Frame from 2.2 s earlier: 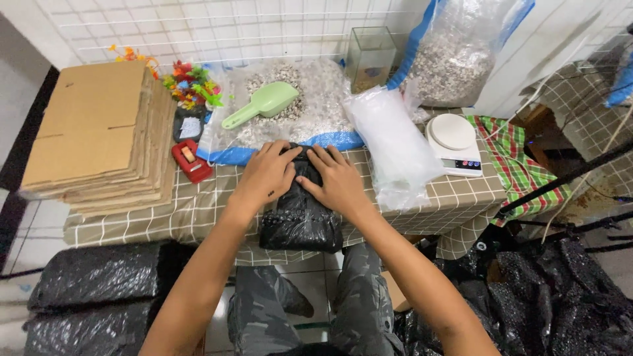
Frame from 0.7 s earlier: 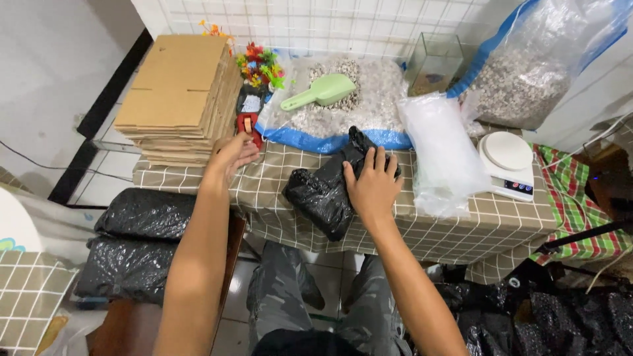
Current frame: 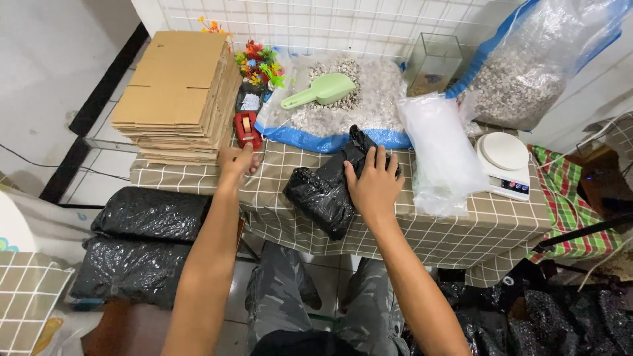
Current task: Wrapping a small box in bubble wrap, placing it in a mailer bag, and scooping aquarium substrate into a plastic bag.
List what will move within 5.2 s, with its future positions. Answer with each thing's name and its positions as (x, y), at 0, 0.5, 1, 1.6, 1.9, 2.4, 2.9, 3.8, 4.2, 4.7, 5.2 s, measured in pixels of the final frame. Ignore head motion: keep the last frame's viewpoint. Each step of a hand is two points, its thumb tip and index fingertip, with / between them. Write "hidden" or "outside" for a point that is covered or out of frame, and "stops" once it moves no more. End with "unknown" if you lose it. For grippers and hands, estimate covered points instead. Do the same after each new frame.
strip of clear tape: (248, 146) (301, 147) (373, 148) (374, 153) (375, 150) (374, 152) (370, 154) (362, 157) hidden hidden hidden
left hand: (250, 146)/(252, 155) (280, 133)/(281, 144) (376, 147)/(374, 149) (373, 152)/(369, 156) (376, 146)/(369, 154) (374, 145)/(367, 154) (370, 150)/(363, 154) (373, 142)/(359, 153) (372, 149)/(360, 158) (365, 154)/(362, 162) (365, 153)/(361, 164)
right hand: (346, 162)/(372, 151) (347, 162)/(373, 151) (352, 166)/(372, 154) (352, 166)/(372, 155) (353, 166)/(373, 155) (352, 168)/(371, 156) (351, 169)/(369, 158) (360, 173)/(383, 148) (359, 173)/(382, 148) (359, 176)/(378, 149) (358, 179)/(372, 159)

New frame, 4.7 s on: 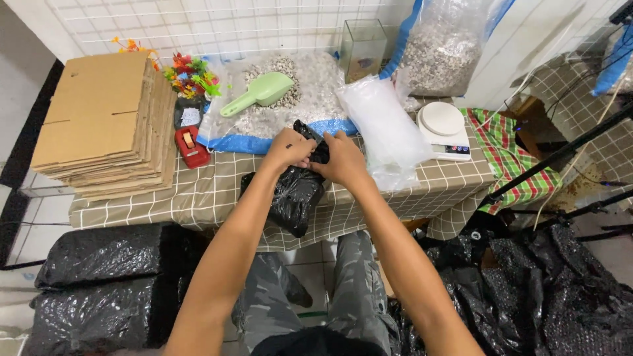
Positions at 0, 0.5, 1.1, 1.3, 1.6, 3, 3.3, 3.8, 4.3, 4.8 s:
strip of clear tape: hidden hidden (315, 149) (319, 144) (321, 135) (316, 144) hidden hidden hidden hidden
left hand: (312, 145)/(312, 154) (312, 145)/(311, 156) (315, 140)/(314, 145) (320, 136)/(315, 140) (329, 110)/(326, 117) (312, 147)/(307, 154) (309, 147)/(305, 156) (309, 150)/(303, 155) (311, 151)/(304, 159) (308, 156)/(295, 166)
right hand: (310, 169)/(324, 138) (311, 171)/(321, 150) (317, 167)/(320, 147) (318, 165)/(319, 147) (317, 166)/(319, 148) (317, 166)/(324, 143) (313, 167)/(321, 137) (315, 166)/(319, 141) (315, 166)/(319, 141) (317, 146)/(318, 143)

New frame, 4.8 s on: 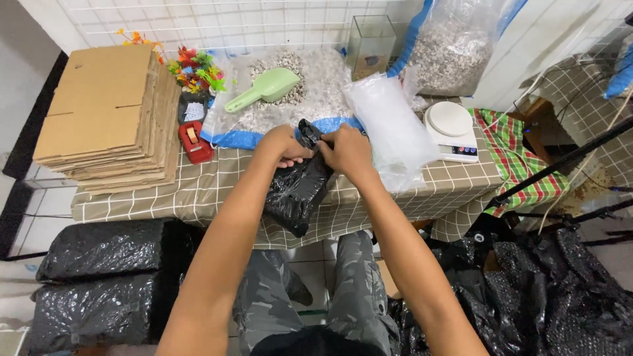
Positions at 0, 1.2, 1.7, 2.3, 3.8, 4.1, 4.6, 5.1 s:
black bubble-wrapped box: (298, 185) (300, 186) (299, 183) (298, 177) (299, 177) (298, 175) (219, 157) (52, 236)
left hand: (313, 154)/(299, 163) (280, 140)/(264, 118) (265, 178)/(233, 165) (271, 167)/(248, 142) (270, 157)/(265, 138) (243, 162)/(225, 159) (88, 164)/(135, 143) outside
right hand: (323, 144)/(323, 140) (305, 157)/(316, 160) (329, 143)/(348, 151) (312, 158)/(325, 158) (320, 144)/(325, 135) (359, 136)/(352, 145) (330, 137)/(303, 129) (150, 250)/(117, 208)

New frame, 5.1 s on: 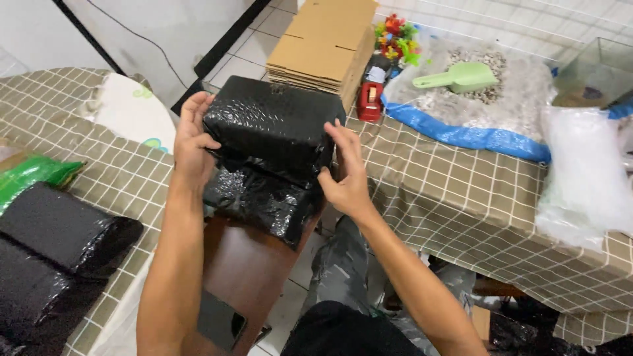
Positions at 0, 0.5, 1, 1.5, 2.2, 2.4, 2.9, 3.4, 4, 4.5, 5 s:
black bubble-wrapped box: (273, 124) (271, 144) (277, 142) stops
left hand: (217, 148)/(200, 98) (211, 113)/(221, 120) (242, 114)/(235, 119) (241, 112)/(231, 118) (268, 98)/(252, 77) (312, 104)/(303, 75) (496, 173)/(509, 155) (507, 188)/(506, 185) (500, 192)/(503, 185) (501, 183)/(511, 179) (500, 175)/(509, 174)
right hand: (325, 170)/(331, 124) (331, 156)/(335, 147) (310, 154)/(326, 148) (310, 153)/(325, 149) (312, 143)/(345, 122) (349, 157)/(370, 133) (509, 206)/(512, 199) (615, 264)/(620, 259) (584, 203)/(588, 197) outside (611, 165)/(632, 156)

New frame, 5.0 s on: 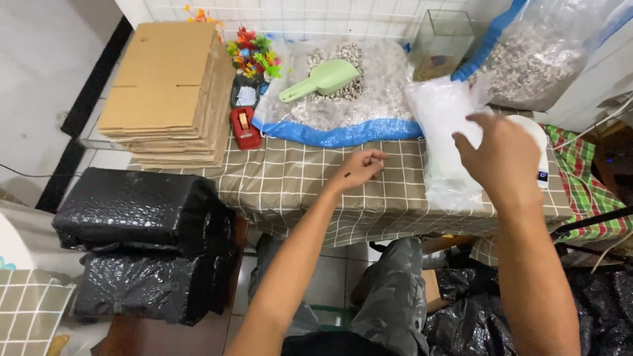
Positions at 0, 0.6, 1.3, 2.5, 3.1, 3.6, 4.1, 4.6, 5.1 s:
small clear plastic bag: hidden hidden (451, 139) (385, 136) (346, 156) (346, 164) (354, 153) (376, 170) (369, 186)
left hand: (381, 165)/(389, 160) (378, 168)/(388, 158) (377, 134)/(379, 136) (344, 140)/(345, 154) (336, 134)/(336, 140) (326, 130)/(326, 130) (376, 190)/(363, 164) (359, 181)/(363, 178) (362, 189)/(372, 185)
right hand: (454, 136)/(468, 122) (458, 155)/(460, 153) (457, 156)/(457, 154) (391, 143)/(388, 147) (358, 179)/(361, 174) (362, 193)/(363, 193) (372, 168)/(373, 175) (373, 202)/(404, 168) (384, 195)/(381, 183)

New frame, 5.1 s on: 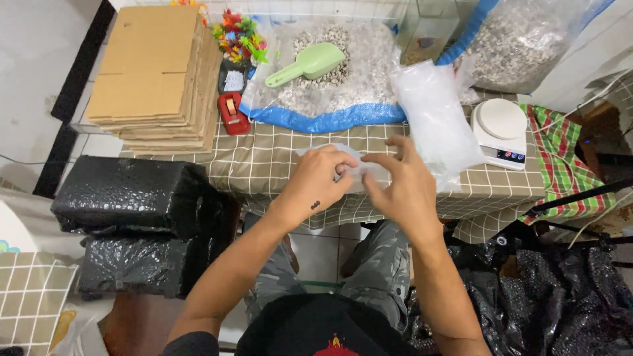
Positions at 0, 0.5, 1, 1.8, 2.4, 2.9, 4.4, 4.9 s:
small clear plastic bag: (351, 168) (341, 210) (356, 200) (391, 127) (378, 127) (367, 114) (341, 90) (367, 51)
light green plastic scoop: (313, 62) (313, 62) (313, 62) (314, 61) (297, 60) (307, 60) (319, 20) outside
left hand: (344, 172)/(355, 167) (345, 181)/(364, 166) (345, 156)/(349, 133) (301, 78)/(297, 62) (289, 66)/(284, 54) (302, 77)/(293, 61) outside/(309, 2) outside
right hand: (365, 176)/(363, 166) (391, 204)/(390, 210) (381, 182)/(381, 183) (440, 112)/(433, 109) (419, 109)/(413, 111) (399, 88)/(396, 88) (334, 35)/(342, 41) (390, 8)/(393, 28)

